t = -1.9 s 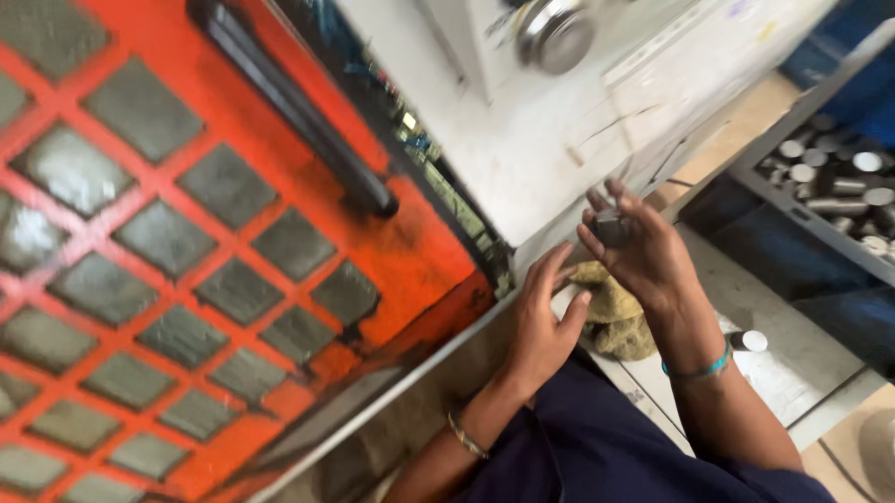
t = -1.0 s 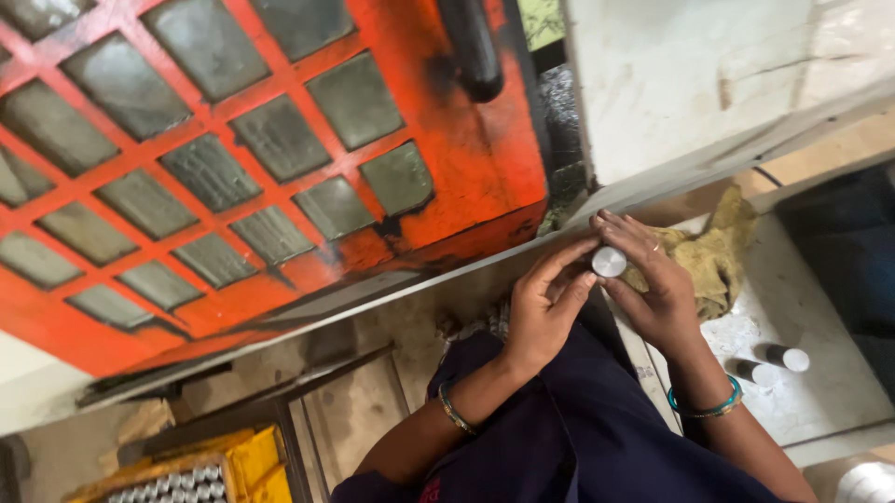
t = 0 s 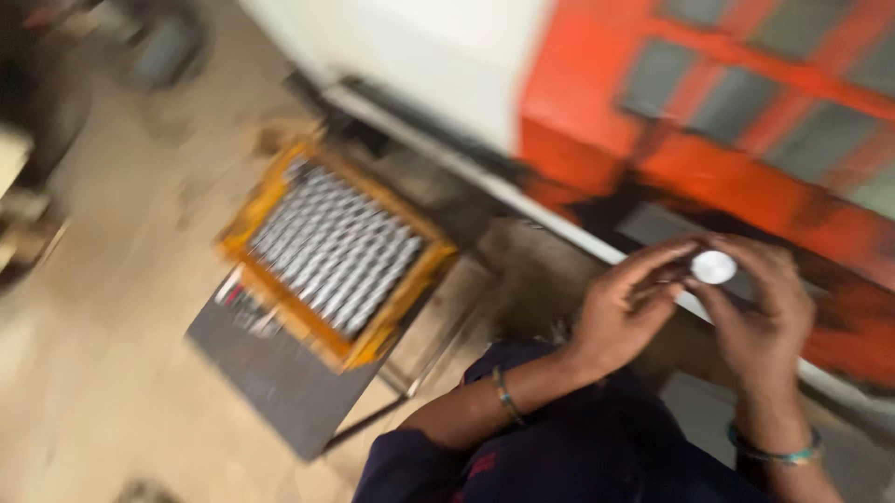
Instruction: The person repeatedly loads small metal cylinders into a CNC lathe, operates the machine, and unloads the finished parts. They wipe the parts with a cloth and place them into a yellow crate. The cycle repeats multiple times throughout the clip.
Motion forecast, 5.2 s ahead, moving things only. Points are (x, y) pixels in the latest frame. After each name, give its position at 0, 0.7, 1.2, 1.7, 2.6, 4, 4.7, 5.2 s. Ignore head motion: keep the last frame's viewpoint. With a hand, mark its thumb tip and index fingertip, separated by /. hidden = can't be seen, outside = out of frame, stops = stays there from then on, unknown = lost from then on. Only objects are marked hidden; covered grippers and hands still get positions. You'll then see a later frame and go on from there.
shiny machined metal cylinder: (713, 267) (373, 258) (349, 245) (294, 196) (288, 190) (290, 194) (290, 194) hidden
left hand: (678, 288)/(689, 242) (398, 282)/(376, 255) (382, 267)/(358, 248) (315, 227)/(302, 214) (311, 208)/(295, 195) (311, 205)/(311, 198) (381, 185)/(384, 172) (626, 172)/(640, 136)
right hand: (690, 276)/(715, 243) (396, 270)/(373, 243) (371, 255)/(342, 232) (306, 208)/(288, 189) (308, 190)/(298, 180) (337, 194)/(312, 185) (453, 174)/(434, 131) (869, 216)/outside

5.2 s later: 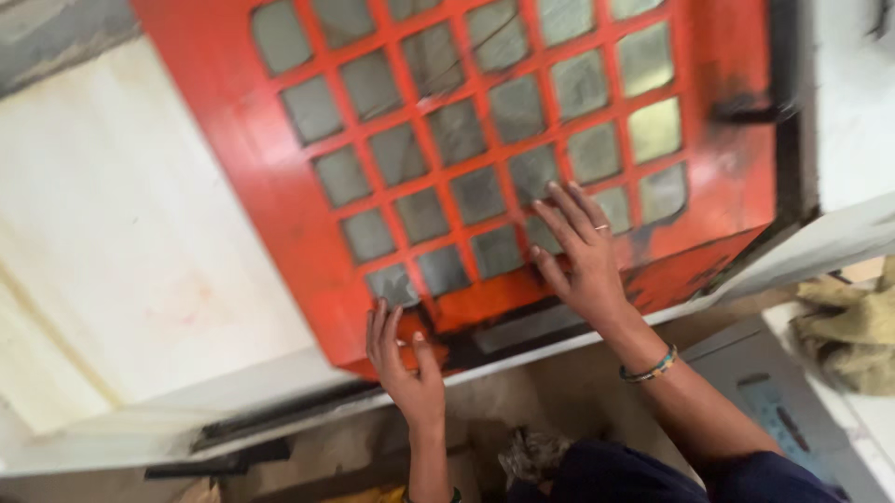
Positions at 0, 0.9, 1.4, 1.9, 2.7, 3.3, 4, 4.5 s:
yellow-green wiping cloth: (847, 328) (847, 328) (847, 328) (847, 328) (847, 328) (847, 328) (847, 328) (872, 338)
left hand: (415, 334)/(400, 309) (492, 260)/(452, 237) unknown
right hand: (538, 248)/(538, 203) (597, 213)/(616, 157) (586, 217)/(599, 162) (641, 249)/(667, 198) outside outside outside outside

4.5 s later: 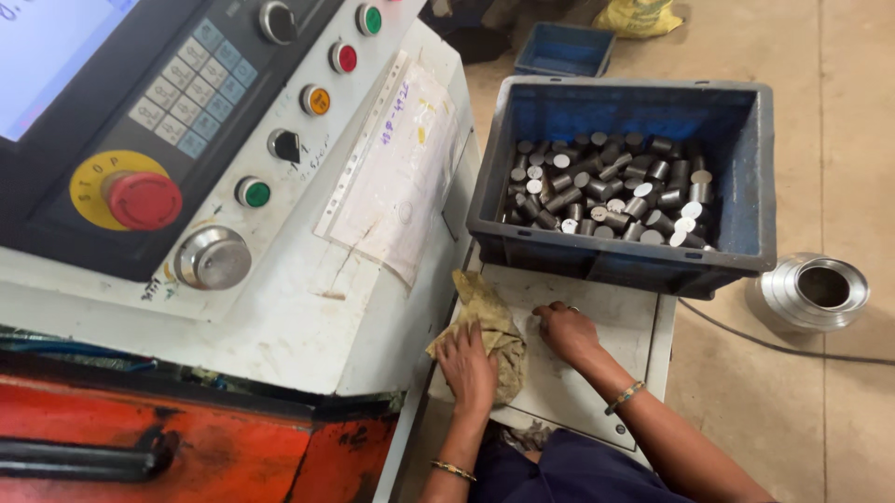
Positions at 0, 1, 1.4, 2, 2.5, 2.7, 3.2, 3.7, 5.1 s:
yellow-green wiping cloth: (488, 333) (506, 274) (513, 260) (498, 259) (545, 288) (548, 294) (538, 307) (528, 308) (513, 309)
small steel cylinder: hidden hidden (587, 182) (575, 222) (562, 265) (555, 286) (568, 327) (562, 317) (587, 320)
left hand: (490, 352)/(475, 319) (462, 239)/(488, 232) (477, 231)/(496, 213) (475, 238)/(482, 224) (525, 261)/(542, 249) (531, 268)/(549, 261) (535, 294)/(535, 280) (528, 295)/(527, 282) (481, 286)/(484, 274)
right hand: (542, 325)/(535, 310) (580, 190)/(595, 173) (575, 186)/(591, 179) (506, 273)/(499, 236) (563, 288)/(569, 247) (574, 309)/(580, 277) (559, 339)/(561, 296) (551, 328)/(546, 288) (626, 204)/(612, 200)

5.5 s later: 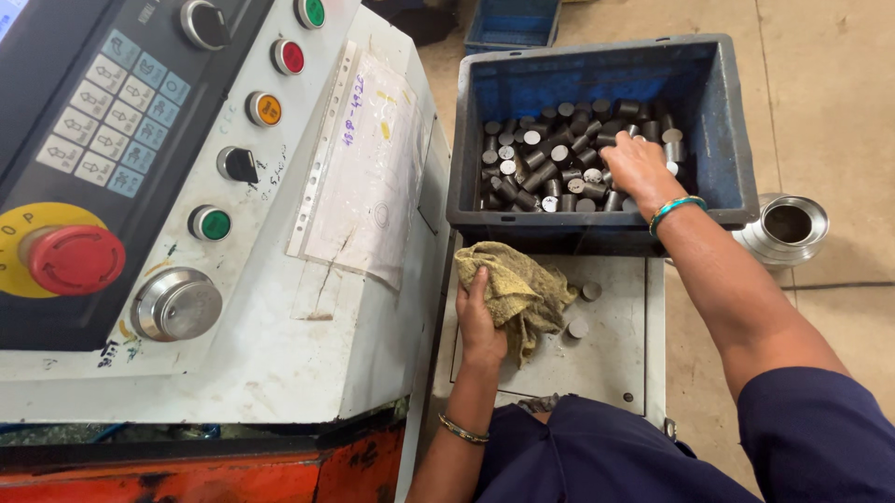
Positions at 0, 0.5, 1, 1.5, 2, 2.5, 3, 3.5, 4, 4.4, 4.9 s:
yellow-green wiping cloth: (517, 289) (514, 282) (501, 282) (505, 287) (492, 294) (495, 299) (494, 303) (490, 310) (494, 324) (458, 322) (439, 320)
small steel cylinder: hidden (570, 188) hidden hidden hidden hidden hidden (516, 283) (503, 317) (546, 305) (538, 303)
left hand: (483, 270)/(483, 258) (478, 271)/(485, 253) (468, 263)/(473, 251) (496, 278)/(492, 259) (452, 277)/(480, 262) (478, 288)/(475, 265) (483, 291)/(480, 283) (457, 300)/(462, 288) (482, 299)/(485, 300) (397, 310)/(406, 304) (376, 321)/(393, 298)
right hand: (616, 176)/(609, 163) (562, 202)/(570, 174) (520, 295)/(495, 245) (522, 258)/(513, 254) (507, 287)/(507, 272) (502, 320)/(484, 280) (500, 316)/(496, 283) (516, 296)/(511, 265) (509, 327)/(501, 300) (541, 338)/(536, 327) (624, 184)/(625, 164)

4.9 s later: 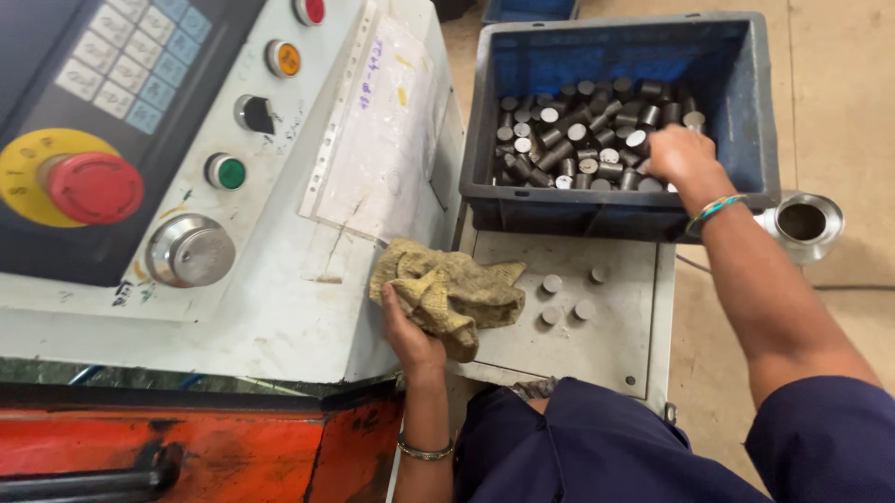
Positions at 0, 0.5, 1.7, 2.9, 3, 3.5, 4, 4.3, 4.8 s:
yellow-green wiping cloth: (445, 293) (468, 284) (500, 300) (474, 292) (474, 292) (474, 292) hidden hidden hidden
small steel cylinder: hidden (639, 136) (500, 274) (352, 458) (342, 461) outside outside outside outside
orange sliding lathe door with window grid and black handle: (154, 461) (154, 461) (154, 461) (154, 461) outside outside outside outside outside
left hand: (383, 289)/(400, 269) (420, 278)/(442, 259) (484, 283)/(479, 265) (77, 366)/(90, 342) (80, 384)/(95, 355) outside outside outside outside
right hand: (639, 169)/(642, 148) (626, 149)/(631, 131) (509, 291)/(497, 257) (373, 470)/(343, 440) (363, 473)/(334, 440) outside outside outside outside

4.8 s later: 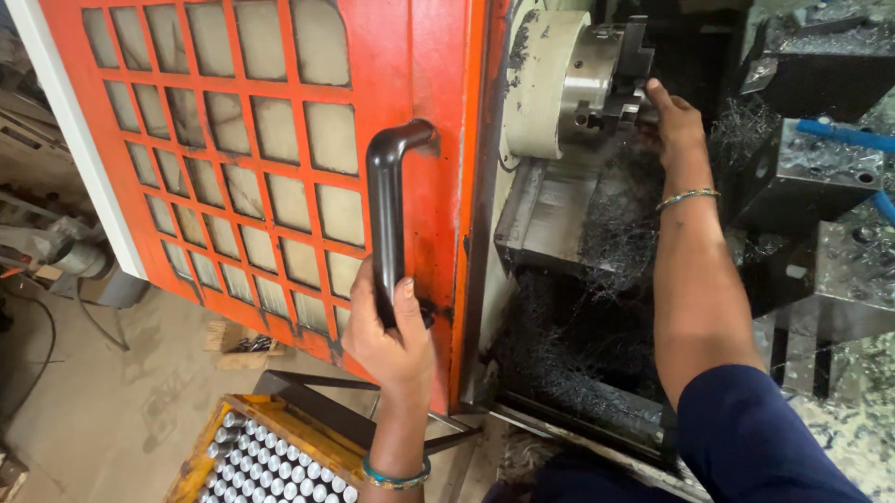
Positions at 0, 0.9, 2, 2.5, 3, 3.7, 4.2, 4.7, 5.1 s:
small steel cylinder: (647, 115) (651, 108) (649, 91) (647, 89) stops
left hand: (401, 276)/(378, 256) (406, 273)/(377, 255) (400, 273)/(374, 258) (398, 276)/(371, 258) (396, 280)/(367, 260) stops

